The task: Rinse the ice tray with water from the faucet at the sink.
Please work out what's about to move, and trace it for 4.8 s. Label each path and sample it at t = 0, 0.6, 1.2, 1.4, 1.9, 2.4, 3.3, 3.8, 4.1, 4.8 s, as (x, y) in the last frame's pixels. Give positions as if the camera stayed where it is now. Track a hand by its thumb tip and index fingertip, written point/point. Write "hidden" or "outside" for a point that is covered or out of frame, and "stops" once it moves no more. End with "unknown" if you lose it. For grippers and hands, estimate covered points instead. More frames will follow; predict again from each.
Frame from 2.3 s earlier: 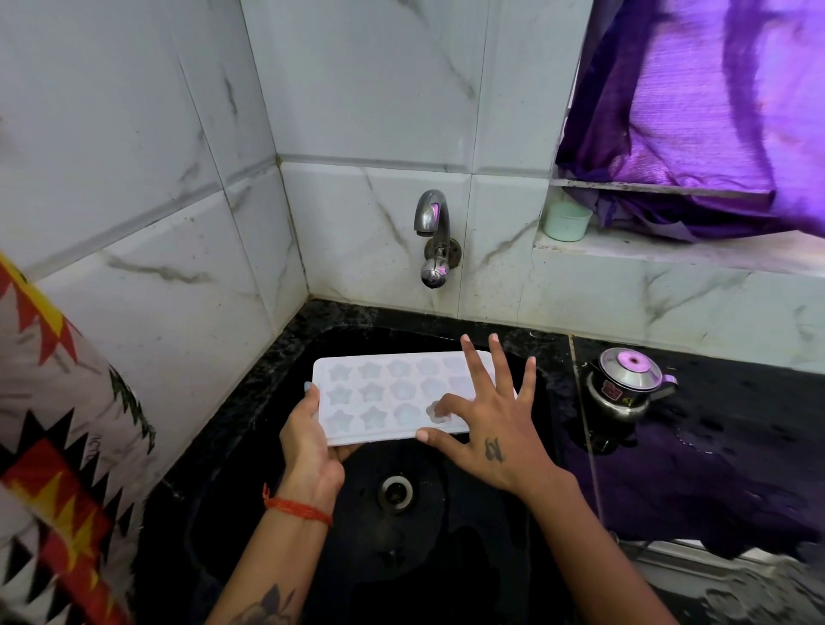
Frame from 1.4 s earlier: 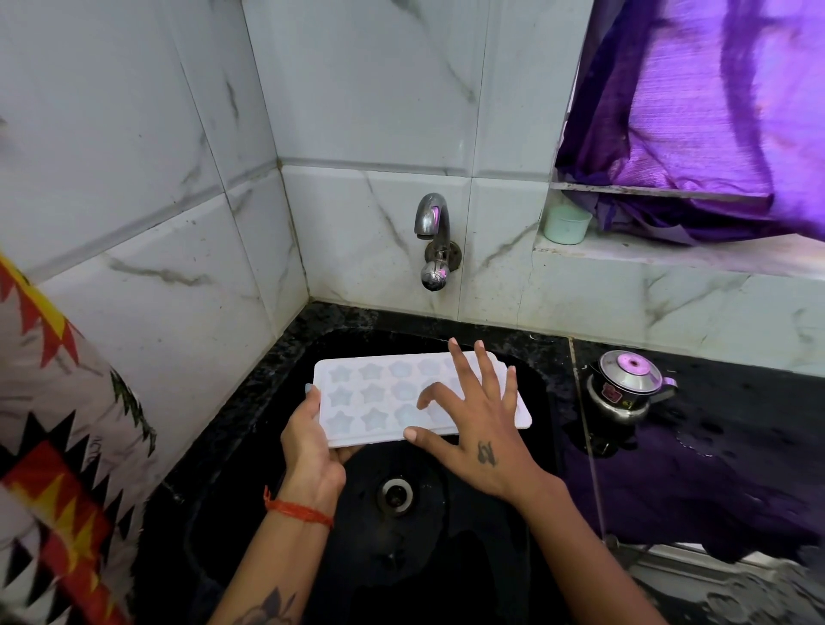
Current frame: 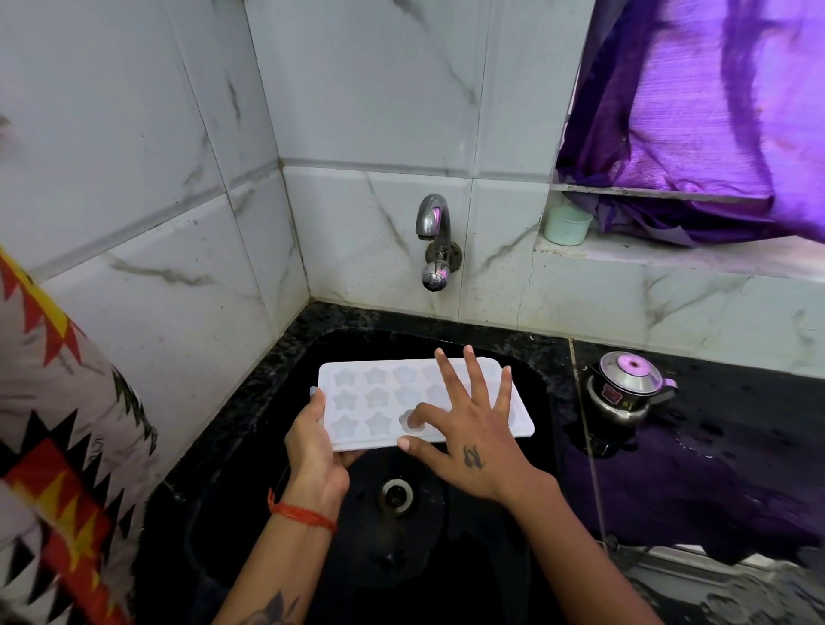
right hand: (398, 436)/(408, 423) (399, 433)/(409, 418) (366, 442)/(370, 425) (367, 443)/(380, 430) (366, 444)/(376, 430) (366, 444)/(371, 426) (342, 436)/(338, 432) (344, 436)/(338, 429) (346, 437)/(351, 441) (360, 439)/(354, 417)

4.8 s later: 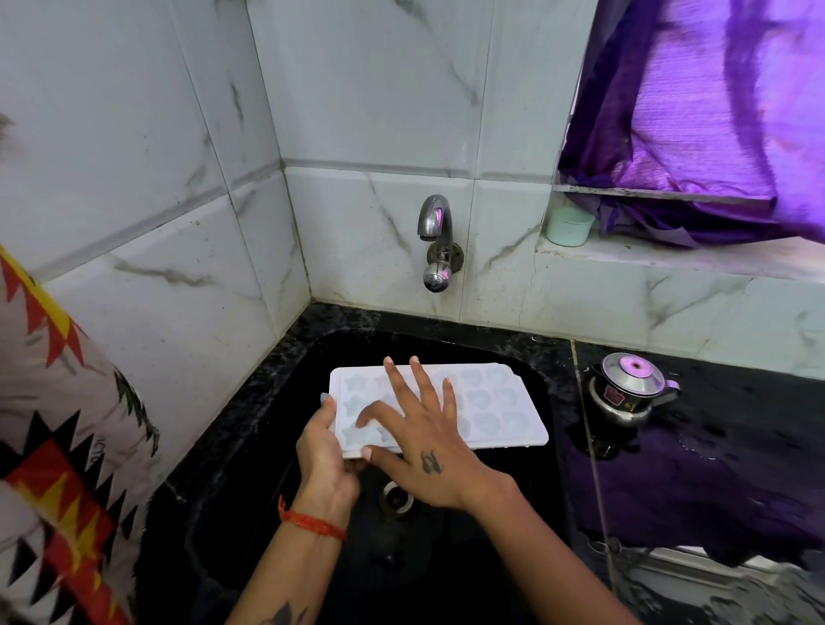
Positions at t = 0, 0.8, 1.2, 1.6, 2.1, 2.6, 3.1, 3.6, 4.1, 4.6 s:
white ice cube tray: (434, 407) (429, 404) (426, 399) (412, 398) (408, 395) (417, 394) (424, 379) (427, 367) (422, 361) (422, 361)
left hand: (336, 390)/(360, 394) (333, 386)/(357, 391) (332, 386)/(357, 388) (320, 386)/(345, 390) (318, 387)/(341, 393) (333, 401)/(357, 403) (348, 417)/(356, 419) (353, 408)/(357, 403) (347, 394)/(346, 391) (345, 388)/(342, 383)
right hand: (362, 440)/(356, 418) (390, 396)/(417, 353) (335, 422)/(330, 377) (376, 454)/(358, 409) (488, 389)/(511, 371) (500, 390)/(502, 378) (502, 368)/(505, 355) (497, 357)/(505, 344) stops

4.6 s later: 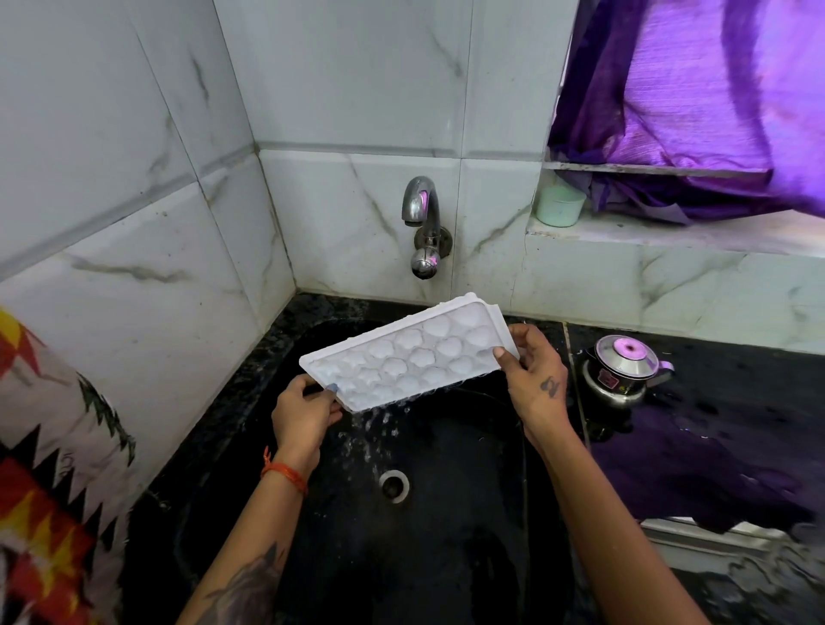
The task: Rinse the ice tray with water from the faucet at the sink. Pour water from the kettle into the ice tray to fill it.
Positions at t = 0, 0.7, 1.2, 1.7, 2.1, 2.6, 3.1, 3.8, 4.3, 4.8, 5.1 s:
white ice cube tray: (411, 353) (409, 355) (408, 358) (407, 360) (404, 364) (402, 370) (394, 375) (421, 435) (554, 491) (716, 564) (736, 576)
left hand: (333, 383)/(329, 378) (333, 386)/(330, 380) (332, 388)/(328, 379) (331, 392)/(326, 384) (328, 395)/(322, 386) (324, 398)/(322, 387) (324, 395)/(319, 389) (337, 434)/(341, 434) (452, 482)/(452, 472) (597, 539)/(582, 515) (618, 546)/(605, 522)
right hand: (494, 349)/(496, 335) (498, 351)/(499, 337) (500, 352)/(501, 339) (499, 353)/(496, 341) (498, 354)/(494, 345) (499, 364)/(491, 356) (484, 380)/(481, 378) (500, 446)/(508, 440) (649, 511)/(661, 516) outside outside

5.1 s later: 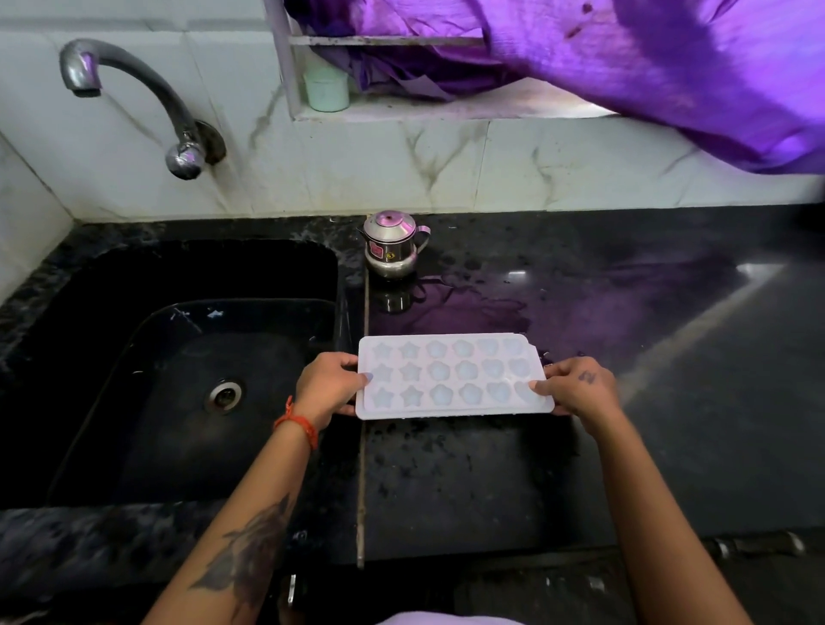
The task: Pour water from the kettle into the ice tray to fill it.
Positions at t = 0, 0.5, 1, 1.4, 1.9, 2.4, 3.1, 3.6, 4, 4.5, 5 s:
small steel kettle with lid: (391, 242) (391, 242) (391, 242) (391, 242) (391, 239) (397, 247) (428, 309) (436, 331) (444, 330) stops
left hand: (368, 377)/(366, 364) (373, 378)/(362, 363) (377, 314)/(346, 297) (395, 270)/(353, 244) (406, 260)/(377, 237) (411, 269)/(382, 242) (441, 334)/(420, 312) (448, 354)/(433, 339) (453, 352)/(442, 341) (458, 348)/(440, 338) (460, 345)/(439, 333)
right hand: (527, 387)/(536, 385) (519, 370)/(530, 380) (488, 300)/(511, 288) (423, 238)/(443, 234) (399, 231)/(423, 241) (402, 232)/(432, 250) (436, 284)/(462, 307) (431, 299)/(472, 325) (432, 297)/(481, 317) (432, 296)/(477, 314) (447, 295)/(479, 316)

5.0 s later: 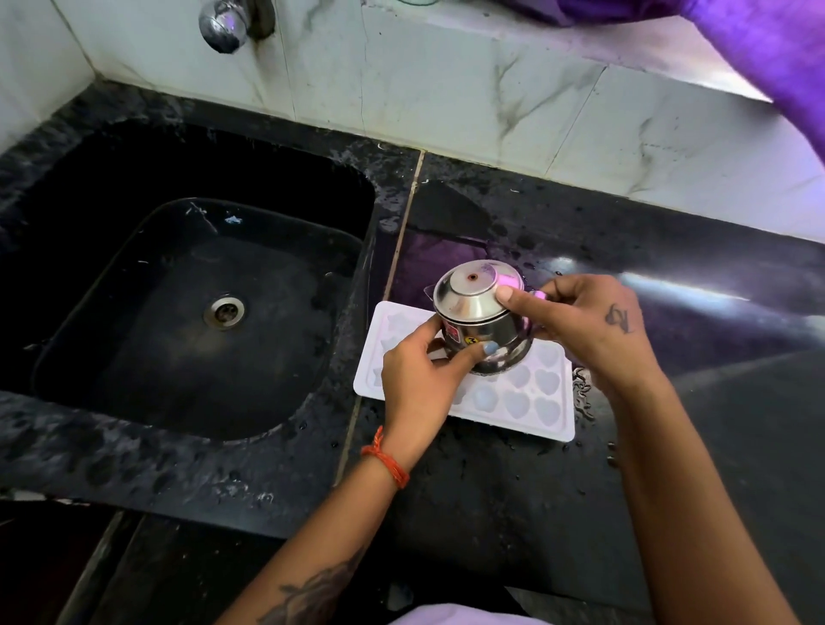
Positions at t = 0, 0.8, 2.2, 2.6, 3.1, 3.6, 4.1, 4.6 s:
small steel kettle with lid: (482, 316) (512, 331) (549, 344) (553, 342) (582, 355) (583, 355) (601, 355) (622, 367)
left hand: (492, 344)/(471, 323) (526, 357)/(505, 349) (552, 372)/(537, 362) (558, 369)/(536, 357) (585, 383)/(569, 376) (587, 385)/(570, 378) (605, 383)/(575, 372) (623, 398)/(607, 385)
right hand: (496, 285)/(526, 319) (508, 294)/(560, 328) (550, 303)/(593, 339) (573, 312)/(597, 347) (591, 319)/(628, 358) (588, 314)/(628, 350) (622, 325)/(645, 362) (632, 329)/(671, 371)

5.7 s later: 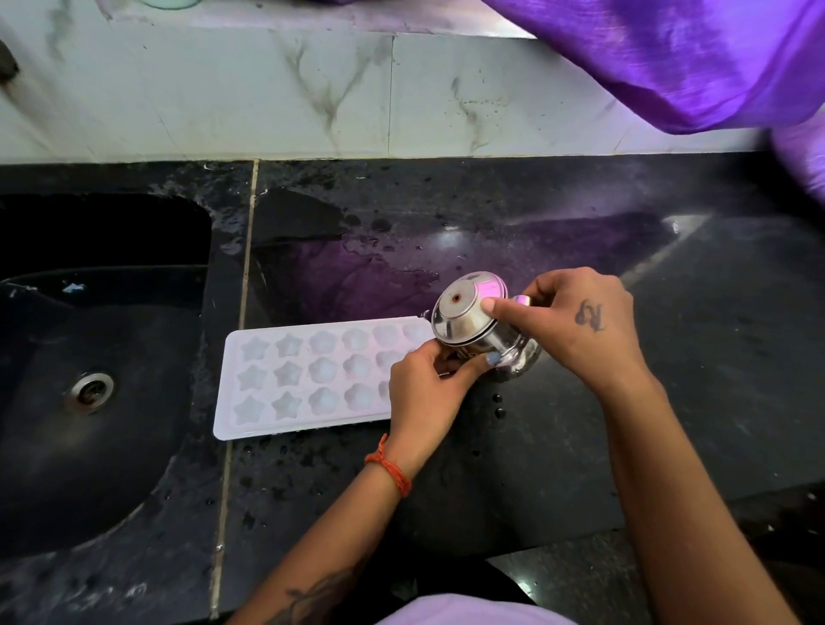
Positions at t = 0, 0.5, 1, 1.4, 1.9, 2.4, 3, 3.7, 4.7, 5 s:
small steel kettle with lid: (482, 325) (487, 325) (491, 321) (467, 308) (351, 325) (305, 344) (315, 342) (339, 348) (375, 349) (378, 352)
left hand: (496, 352)/(476, 345) (503, 356)/(492, 347) (504, 349)/(482, 345) (480, 331)/(454, 331) (373, 348)/(351, 352) (329, 369)/(324, 367) (334, 361)/(314, 367) (362, 375)/(358, 374) (396, 374)/(380, 375) (401, 379)/(393, 375)
right hand: (482, 292)/(520, 320) (479, 290)/(526, 315) (496, 292)/(526, 317) (474, 272)/(506, 302) (340, 290)/(388, 308) (272, 316)/(333, 319) (299, 310)/(353, 324) (309, 319)/(369, 335) (354, 319)/(409, 338) (354, 320)/(408, 344)

